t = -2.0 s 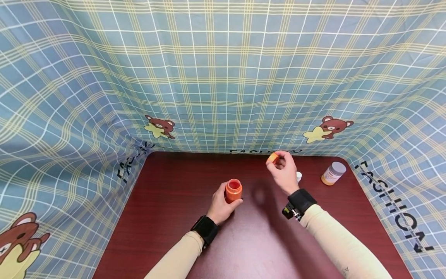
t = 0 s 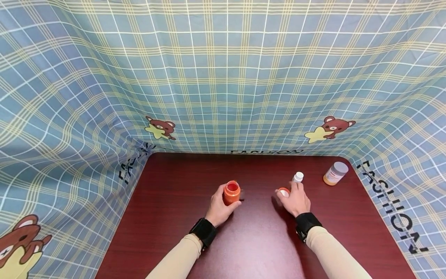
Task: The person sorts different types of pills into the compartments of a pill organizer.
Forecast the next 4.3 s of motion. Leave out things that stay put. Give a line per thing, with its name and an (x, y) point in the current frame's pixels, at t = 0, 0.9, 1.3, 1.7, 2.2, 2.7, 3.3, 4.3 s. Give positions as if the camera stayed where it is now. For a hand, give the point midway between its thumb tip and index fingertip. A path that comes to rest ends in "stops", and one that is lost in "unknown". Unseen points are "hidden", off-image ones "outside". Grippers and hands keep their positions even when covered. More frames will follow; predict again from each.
orange pill bottle: (232, 193) (233, 194) (238, 197) (242, 197) (249, 192) (252, 192) (249, 192) (239, 191)
left hand: (237, 195) (237, 195) (242, 198) (242, 200) (231, 202) (234, 208) stops
right hand: (284, 187) (251, 196) (238, 200) (240, 200) (249, 194) (253, 195) (251, 194) (246, 189)

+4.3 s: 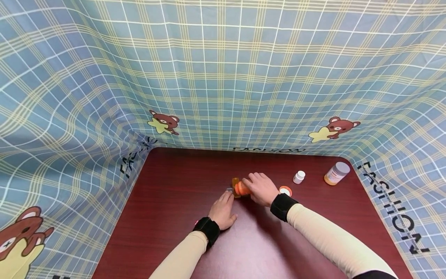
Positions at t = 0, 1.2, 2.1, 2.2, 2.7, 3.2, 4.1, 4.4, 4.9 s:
orange pill bottle: (242, 188) (237, 191) (237, 191) (238, 186) (251, 181) (258, 178) (248, 187) (243, 187) (240, 188)
small pill organizer with flip lids: (235, 192) (232, 194) (234, 194) (237, 193) (247, 193) (255, 186) stops
left hand: (235, 206) (236, 207) (236, 206) (236, 206) (236, 207) (237, 206) (251, 189) (247, 189) (244, 190)
right hand: (248, 187) (238, 186) (239, 184) (242, 181) (253, 182) (258, 180) (248, 192) (252, 193) (283, 190)

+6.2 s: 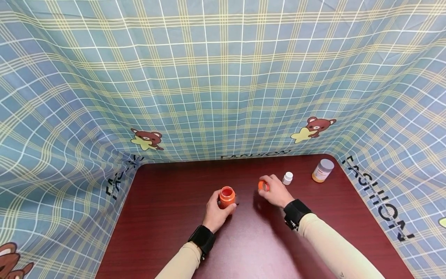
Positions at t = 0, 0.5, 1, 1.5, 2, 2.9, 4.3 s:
orange bottle cap: (263, 186) (245, 184) (237, 186) (234, 191) stops
right hand: (261, 186) (247, 185) (238, 189) (234, 193) stops

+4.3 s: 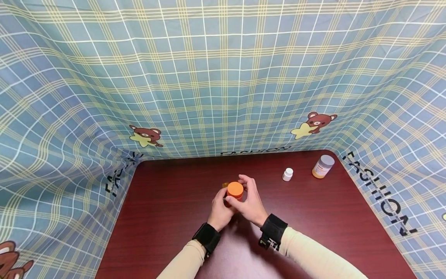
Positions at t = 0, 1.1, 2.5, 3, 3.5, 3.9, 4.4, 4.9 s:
orange pill bottle: (233, 199) (231, 199) (233, 197) (238, 195) (263, 180) (271, 176) stops
orange bottle cap: (235, 189) (234, 189) (233, 188) (239, 186) (264, 172) (274, 168) stops
left hand: (236, 197) (236, 195) (235, 196) (234, 197) (226, 208) (224, 209) (229, 208) (230, 207)
right hand: (235, 187) (236, 186) (232, 194) (237, 192) (263, 176) (273, 172) (273, 172) (269, 164)

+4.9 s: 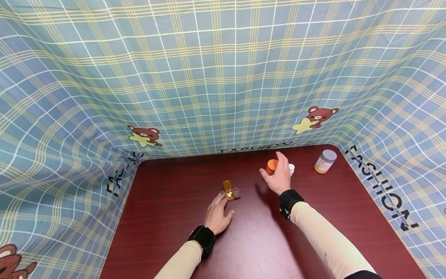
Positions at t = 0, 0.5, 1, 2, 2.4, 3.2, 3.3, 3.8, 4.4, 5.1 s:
left hand: (231, 205) (229, 205) (228, 204) (228, 206) (228, 206) (227, 205) (228, 205) (227, 205) (227, 205) (224, 199)
right hand: (269, 161) (236, 180) (228, 187) (231, 196) (232, 200) (231, 203) stops

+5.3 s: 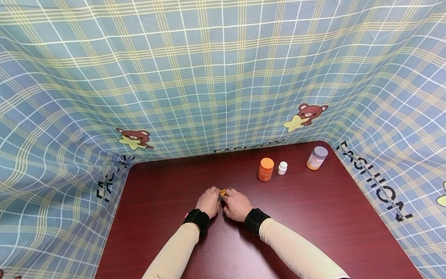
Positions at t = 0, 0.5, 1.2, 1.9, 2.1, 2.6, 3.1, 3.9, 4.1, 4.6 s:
left hand: (219, 199) (219, 199) (219, 199) (214, 188) (213, 189) (212, 188) (212, 188) (214, 198) stops

